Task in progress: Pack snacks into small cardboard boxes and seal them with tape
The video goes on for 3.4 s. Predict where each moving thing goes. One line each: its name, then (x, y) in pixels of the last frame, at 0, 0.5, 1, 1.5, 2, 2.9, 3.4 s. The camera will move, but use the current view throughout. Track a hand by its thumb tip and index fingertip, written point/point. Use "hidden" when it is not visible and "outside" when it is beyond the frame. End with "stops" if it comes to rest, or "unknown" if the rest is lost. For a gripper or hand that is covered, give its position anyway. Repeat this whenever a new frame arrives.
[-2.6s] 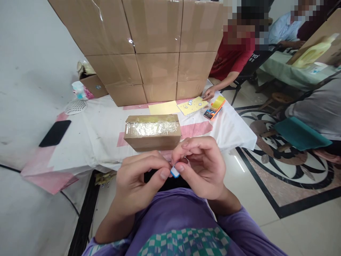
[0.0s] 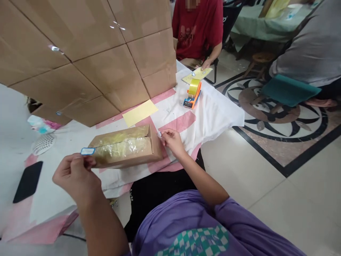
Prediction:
small blue-bordered sticker: (88, 151) (90, 151) (97, 149) (104, 144) (123, 150) (142, 121) (149, 108)
small white sticker: (159, 134) (156, 144) (151, 147) (197, 74) stops
left hand: (85, 155)/(84, 159) (89, 155)/(90, 158) (96, 154)/(97, 154) (102, 151)/(103, 150) (112, 160)/(113, 162) (105, 151)/(104, 145) (102, 153)/(102, 146)
right hand: (161, 131)/(162, 136) (162, 145)/(159, 146) (158, 158)/(151, 142) (158, 165)/(152, 146) (159, 148)/(149, 138) (151, 109)/(150, 111) (149, 170)/(145, 126)

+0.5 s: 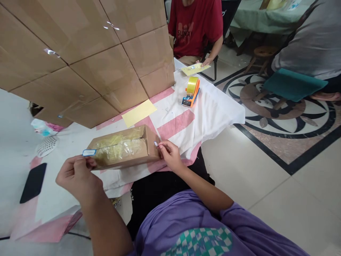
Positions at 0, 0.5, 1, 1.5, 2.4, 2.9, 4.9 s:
small taped cardboard box: (124, 147) (124, 147) (124, 147) (124, 147) (126, 149) (123, 152) (190, 61)
small cardboard box with worn flaps: (52, 116) (52, 116) (52, 116) (52, 116) (52, 116) (52, 116) (48, 107)
small blue-bordered sticker: (90, 152) (97, 150) (104, 145) (122, 151) (140, 121) (148, 108) (148, 108)
small white sticker: (156, 144) (151, 147) (195, 71) stops
left hand: (86, 156)/(88, 159) (94, 156)/(96, 155) (100, 152)/(101, 151) (108, 161)/(110, 163) (104, 152)/(102, 146) (100, 154)/(101, 147) (53, 110)/(46, 108)
right hand: (160, 145)/(158, 146) (157, 158)/(149, 143) (157, 165)/(150, 146) (155, 148)/(146, 138) (150, 109)/(148, 111) (147, 170)/(142, 126) unknown

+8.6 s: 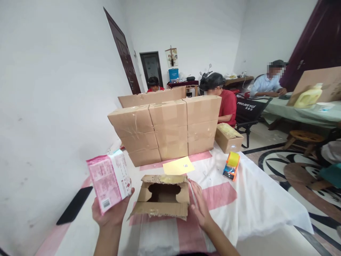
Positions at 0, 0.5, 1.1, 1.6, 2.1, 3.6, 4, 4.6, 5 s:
small cardboard box with worn flaps: (162, 197) (161, 198) (167, 191) (165, 199) (162, 189) (159, 186) (161, 186) stops
pink snack packet: (110, 181) (128, 187) (143, 189) (162, 190) (169, 186) (159, 178) (159, 178) hidden hidden
left hand: (92, 198)/(107, 177) (112, 202)/(119, 187) (130, 199)/(133, 179) (151, 202)/(158, 177) (163, 194)/(170, 178) (130, 222)/(135, 186) (148, 181)/(141, 169) (155, 194)/(156, 184) (154, 193)/(154, 180)
right hand: (191, 203)/(190, 183) (174, 223)/(178, 202) (189, 184)/(189, 188) (190, 186)/(181, 181) (188, 187)/(181, 185) (183, 192)/(178, 180) (181, 183)/(182, 172) (222, 171)/(226, 168) (233, 158)/(242, 158)

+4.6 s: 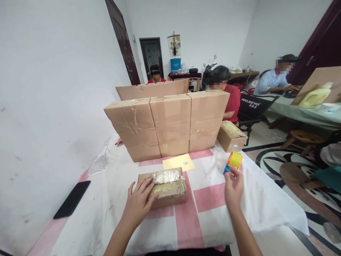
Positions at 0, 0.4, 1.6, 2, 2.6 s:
orange and blue tape dispenser: (233, 164) (232, 166) (206, 202) (218, 201) (223, 209)
left hand: (154, 193)/(156, 183) (154, 193)/(154, 179) (206, 216)/(205, 225) (215, 228)/(213, 244) (209, 236)/(210, 253)
right hand: (225, 173)/(229, 169) (236, 159)/(245, 159) (214, 204)/(203, 197) (230, 204)/(219, 200) (242, 206)/(230, 201)

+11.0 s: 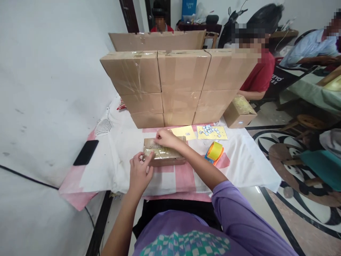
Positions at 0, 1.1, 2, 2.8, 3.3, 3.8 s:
small blue-bordered sticker: hidden hidden (224, 133) (188, 156) (184, 155) (183, 155)
left hand: (149, 164)/(152, 152) (151, 165)/(145, 153) (144, 169)/(139, 165) (149, 148)/(142, 143) stops
right hand: (154, 141)/(157, 142) (206, 125)/(203, 124) (226, 132)/(222, 133) (189, 156)/(187, 156) (185, 155)/(185, 150) (184, 159)/(182, 156)

